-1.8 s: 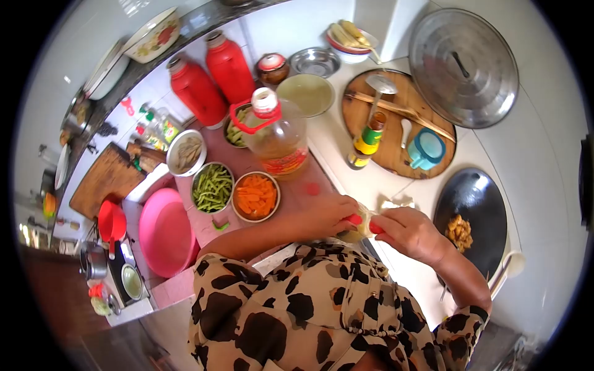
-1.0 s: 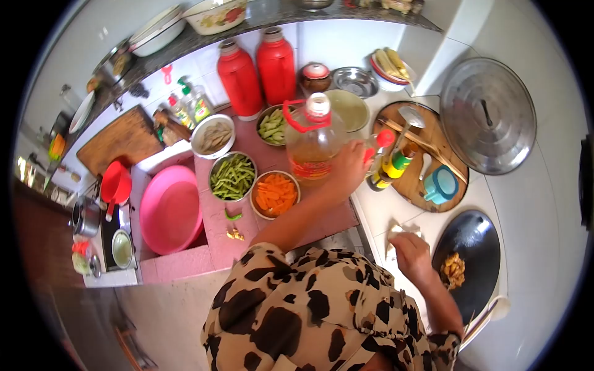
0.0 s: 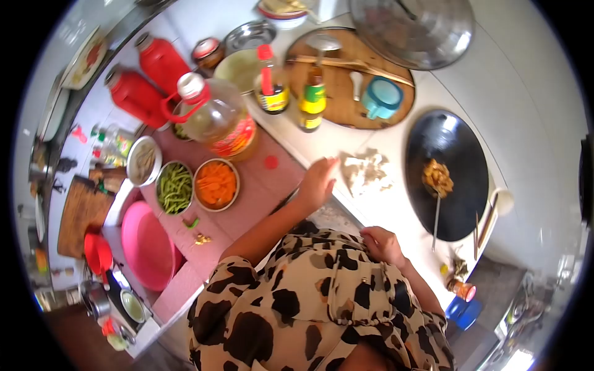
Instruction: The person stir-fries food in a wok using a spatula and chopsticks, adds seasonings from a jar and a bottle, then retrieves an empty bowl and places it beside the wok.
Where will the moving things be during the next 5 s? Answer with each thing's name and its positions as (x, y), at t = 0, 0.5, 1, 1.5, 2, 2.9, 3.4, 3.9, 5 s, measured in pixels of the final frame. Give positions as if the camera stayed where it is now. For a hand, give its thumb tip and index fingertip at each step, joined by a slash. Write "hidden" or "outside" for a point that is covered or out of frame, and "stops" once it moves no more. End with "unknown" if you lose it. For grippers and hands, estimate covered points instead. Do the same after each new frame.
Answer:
metal wok spatula: (437, 215) (437, 215) (447, 203) (464, 203) (469, 185) (463, 201) (436, 246) stops
pair of wooden chopsticks: (476, 236) (476, 236) (476, 236) (476, 236) (476, 236) (476, 236) (476, 236) (476, 236) (471, 194)
white cloth: (366, 172) (379, 171) (381, 172) (382, 172) (380, 170) stops
left hand: (335, 180)/(339, 159) (383, 179)/(385, 173) stops
right hand: (367, 236)/(365, 233) (427, 252)/(437, 237) (439, 225)/(440, 222) (483, 201)/(480, 202) (476, 184)/(476, 184) (470, 210)/(467, 208) (424, 285)/(424, 281) (473, 246)/(472, 245) (472, 195)/(464, 190)

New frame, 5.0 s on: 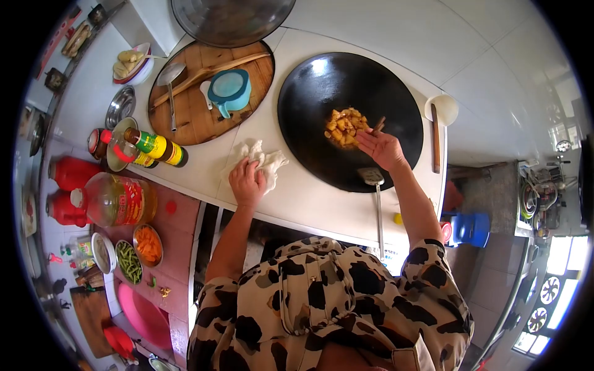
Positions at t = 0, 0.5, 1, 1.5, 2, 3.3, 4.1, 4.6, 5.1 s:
pair of wooden chopsticks: (378, 127) (370, 135) (366, 139) (365, 141) (364, 131) (348, 134) (351, 137) (351, 139) (366, 136)
right hand: (379, 127)/(367, 127) (363, 124)/(360, 130) (371, 136)/(371, 136) (369, 137)/(367, 136) (367, 129)/(366, 129) (356, 130)/(355, 134) (360, 130)/(359, 132) (363, 133)/(361, 135) (401, 139)/(394, 139)

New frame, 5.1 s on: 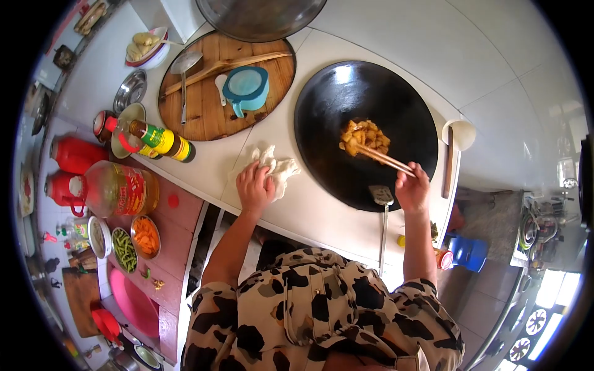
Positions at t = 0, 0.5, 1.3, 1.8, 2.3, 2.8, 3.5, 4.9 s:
pair of wooden chopsticks: (384, 159) (416, 319) (438, 210) (424, 202) stops
red-lidded seasoning jar: (443, 259) (443, 259) (443, 259) (443, 259) (443, 259) (443, 259) (440, 268) outside
left hand: (269, 179)/(267, 168) (269, 178)/(267, 168) (270, 179)/(268, 169) (269, 179)/(268, 168) (269, 179)/(268, 170) (271, 180)/(269, 171) (275, 184)/(269, 171) (334, 246)/(349, 241)
right hand: (420, 167)/(413, 166) (474, 260)/(467, 264) (484, 236)/(476, 232) (415, 217)/(413, 211) (393, 233)/(389, 230) (362, 264)/(360, 262) (432, 268)/(449, 261) outside

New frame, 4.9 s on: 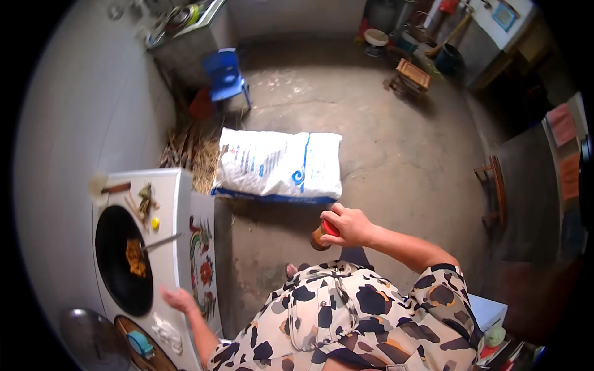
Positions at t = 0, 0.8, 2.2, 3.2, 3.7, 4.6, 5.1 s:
red-lidded seasoning jar: (325, 233) (426, 88) outside outside outside hidden hidden
left hand: (179, 288)/(166, 282) (307, 178)/(297, 174) (259, 66)/(255, 72) (241, 30)/(239, 32) (242, 18)/(239, 23) (321, 30)/(322, 37) (379, 53)/(382, 56)
right hand: (323, 239)/(325, 217) (420, 99)/(422, 91) outside outside outside (287, 12)/(288, 16) (327, 39)/(329, 44)

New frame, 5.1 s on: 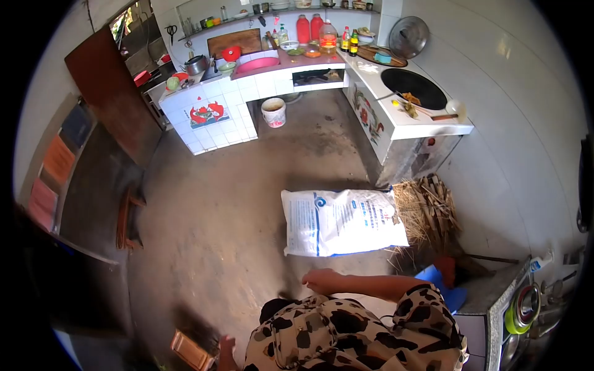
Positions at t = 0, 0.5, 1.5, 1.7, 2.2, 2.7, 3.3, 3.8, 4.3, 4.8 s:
empty white bowl: hidden (280, 4) (280, 4) (280, 4) (280, 4) (280, 4) (283, 2) (282, 1) outside (265, 27)
left hand: (237, 340)/(234, 338) (194, 239)/(191, 236) (226, 143)/(224, 146) (240, 120)/(239, 122) (292, 59)/(292, 60) (282, 14)/(284, 13) (281, 4)/(280, 2) (278, 1)/outside outside (260, 27)/(260, 27)
right hand: (309, 287)/(306, 284) (239, 215)/(240, 216) (272, 101)/(273, 105) (277, 85)/(278, 89) (298, 73)/(299, 75) (307, 64)/(308, 67) (305, 73)/(306, 75) (304, 70)/(305, 72) (303, 69)/(304, 71) (299, 59)/(300, 62)

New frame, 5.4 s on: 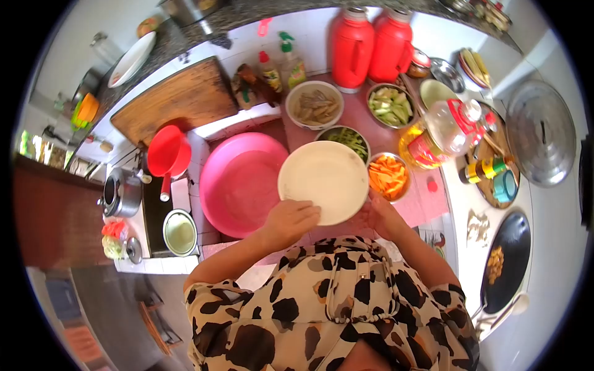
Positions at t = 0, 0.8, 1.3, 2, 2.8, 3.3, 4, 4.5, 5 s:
metal wok spatula: (477, 312) (477, 312) (477, 312) (477, 312) (474, 310) (504, 297) (503, 284) (513, 270) (504, 270)
white cloth: (477, 227) (477, 227) (483, 236) (475, 347) stops
empty white bowl: (323, 183) (459, 247) (473, 232) (487, 234) stops
left hand: (309, 221)/(315, 215) (443, 247)/(443, 237) (461, 237)/(462, 228) (477, 234)/(476, 229) (472, 231)/(479, 219) (471, 236)/(480, 226) stops
right hand: (369, 202)/(358, 189) (465, 265)/(461, 249) (471, 247)/(478, 236) (468, 346)/(466, 350) (461, 324)/(468, 318) (519, 298)/(516, 299) (514, 285)/(512, 283) (521, 279)/(520, 277) (517, 278)/(514, 276)

